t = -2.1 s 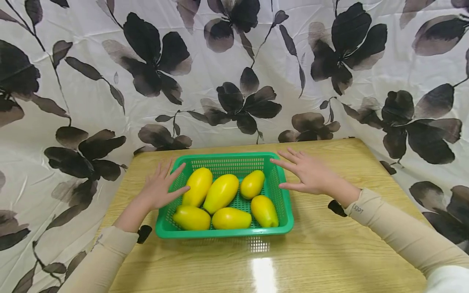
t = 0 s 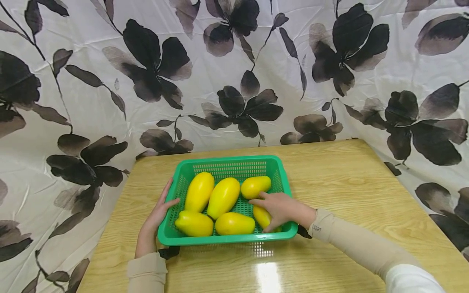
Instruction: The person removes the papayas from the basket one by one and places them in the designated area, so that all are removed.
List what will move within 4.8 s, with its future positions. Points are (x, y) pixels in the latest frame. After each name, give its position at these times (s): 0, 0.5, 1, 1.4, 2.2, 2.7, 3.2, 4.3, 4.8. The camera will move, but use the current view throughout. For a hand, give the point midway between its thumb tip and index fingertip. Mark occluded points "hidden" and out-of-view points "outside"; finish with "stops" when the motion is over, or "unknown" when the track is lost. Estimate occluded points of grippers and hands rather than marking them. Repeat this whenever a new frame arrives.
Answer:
yellow papaya: (266, 217) (265, 218) (265, 217) (265, 213) (276, 199) (282, 191) (293, 185) (310, 177) (308, 177)
right hand: (249, 215) (244, 217) (246, 218) (248, 214) (258, 200) (265, 191) (275, 185) (292, 176) (291, 176)

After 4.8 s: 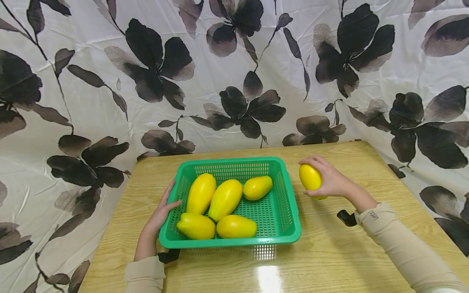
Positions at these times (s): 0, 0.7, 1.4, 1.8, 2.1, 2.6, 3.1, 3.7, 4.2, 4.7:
yellow papaya: (312, 179) (310, 180) (305, 190) (304, 195) (303, 197) stops
right hand: (294, 178) (293, 179) (289, 188) (287, 191) (287, 193) (286, 193) (286, 189) (291, 180) (286, 175) (276, 174)

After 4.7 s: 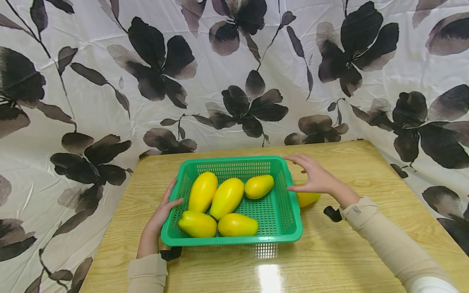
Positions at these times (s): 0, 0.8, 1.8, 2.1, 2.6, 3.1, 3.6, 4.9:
yellow papaya: (259, 186) (259, 186) (259, 186) (259, 186) (258, 185) (260, 185) (259, 187) (256, 177)
right hand: (278, 173) (257, 177) (249, 188) (249, 190) (246, 188) (243, 189) (243, 189) (240, 183)

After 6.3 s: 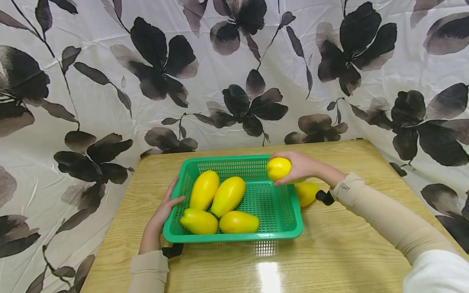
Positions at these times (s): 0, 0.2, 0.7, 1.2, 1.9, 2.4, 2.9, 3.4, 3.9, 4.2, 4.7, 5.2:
yellow papaya: (284, 171) (290, 170) (306, 168) (318, 168) (333, 173) (339, 177) (338, 185) (333, 193) (330, 199) stops
right hand: (264, 174) (271, 173) (285, 170) (296, 169) (310, 172) (317, 176) (316, 183) (313, 191) (310, 198) (309, 200) (308, 197) (310, 192)

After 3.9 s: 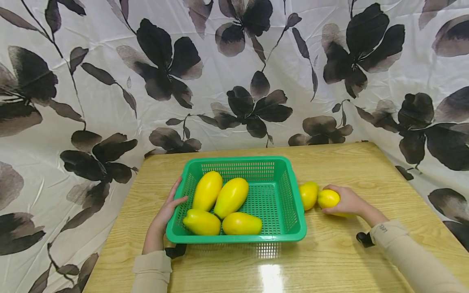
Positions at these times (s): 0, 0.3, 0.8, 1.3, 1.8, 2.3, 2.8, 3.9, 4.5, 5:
right hand: (313, 200) (313, 202) (312, 199) (314, 194) (316, 185) (307, 176) (294, 171) (255, 169) (236, 172) (224, 177)

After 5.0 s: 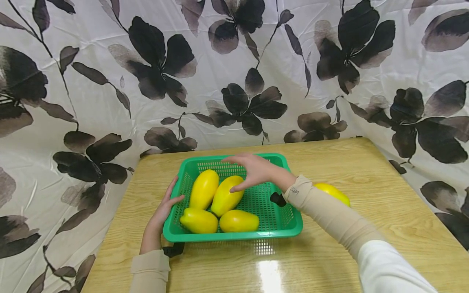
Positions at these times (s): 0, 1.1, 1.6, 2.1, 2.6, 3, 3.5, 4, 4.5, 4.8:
yellow papaya: (228, 195) (228, 195) (226, 196) (226, 194) (224, 195) (224, 195) (225, 195) (223, 190) (224, 181) (228, 178)
right hand: (220, 175) (214, 188) (217, 195) (216, 196) (215, 198) (215, 198) (216, 198) (214, 194) (215, 185) (218, 182)

